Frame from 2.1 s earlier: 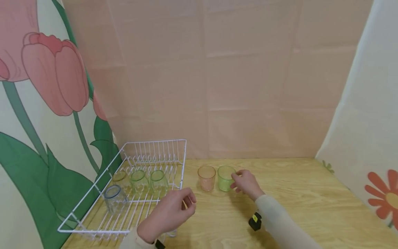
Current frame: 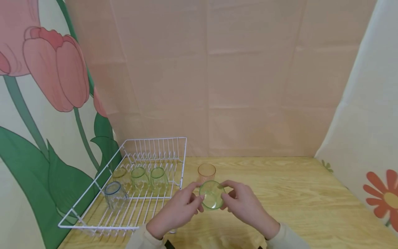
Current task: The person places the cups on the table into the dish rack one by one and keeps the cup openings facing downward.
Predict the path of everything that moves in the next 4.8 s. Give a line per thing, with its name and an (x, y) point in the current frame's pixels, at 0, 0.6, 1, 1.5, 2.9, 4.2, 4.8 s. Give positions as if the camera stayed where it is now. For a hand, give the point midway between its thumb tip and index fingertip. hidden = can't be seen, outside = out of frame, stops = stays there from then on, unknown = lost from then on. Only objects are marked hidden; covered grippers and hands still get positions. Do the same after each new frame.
green translucent cup: (212, 195) (216, 200) (216, 202) (214, 202) (212, 199) (212, 202) (210, 205)
left hand: (215, 188) (219, 195) (220, 199) (217, 190) (217, 194) (218, 197) (219, 198)
right hand: (230, 190) (231, 184) (230, 187) (228, 188) (228, 190) (225, 195) (222, 201)

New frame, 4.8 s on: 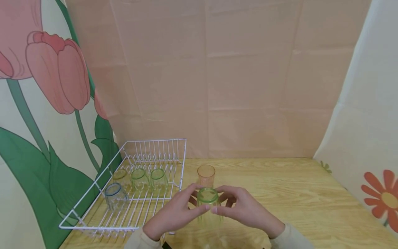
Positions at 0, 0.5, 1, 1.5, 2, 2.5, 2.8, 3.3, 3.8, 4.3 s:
green translucent cup: (209, 205) (208, 207) (206, 207) (195, 199) (176, 191) (153, 190) (143, 195) (137, 195) stops
left hand: (218, 199) (219, 200) (216, 201) (202, 192) (184, 184) (159, 185) (151, 190) (144, 191) (143, 197) (143, 195)

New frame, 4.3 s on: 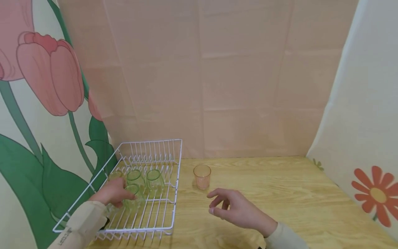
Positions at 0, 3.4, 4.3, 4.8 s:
orange translucent cup: (202, 176) (209, 182) (205, 189) (206, 190)
left hand: (140, 196) (200, 189) (207, 181) (209, 184)
right hand: (218, 204) (227, 179) (225, 186) (224, 187)

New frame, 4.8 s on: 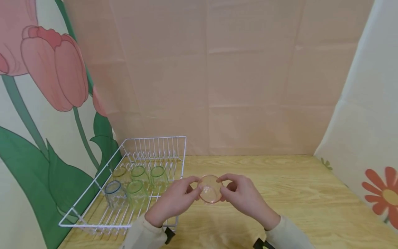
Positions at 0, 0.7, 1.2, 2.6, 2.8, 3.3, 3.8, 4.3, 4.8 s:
orange translucent cup: (210, 189) (212, 192) (212, 195) (209, 193) (210, 194) (211, 195) (210, 197) stops
left hand: (214, 183) (216, 185) (217, 192) (213, 190) (214, 193) (215, 197) (216, 189) (220, 192) (221, 194)
right hand: (229, 186) (231, 177) (229, 183) (226, 184) (226, 184) (224, 188) (223, 190) (221, 194) (220, 195)

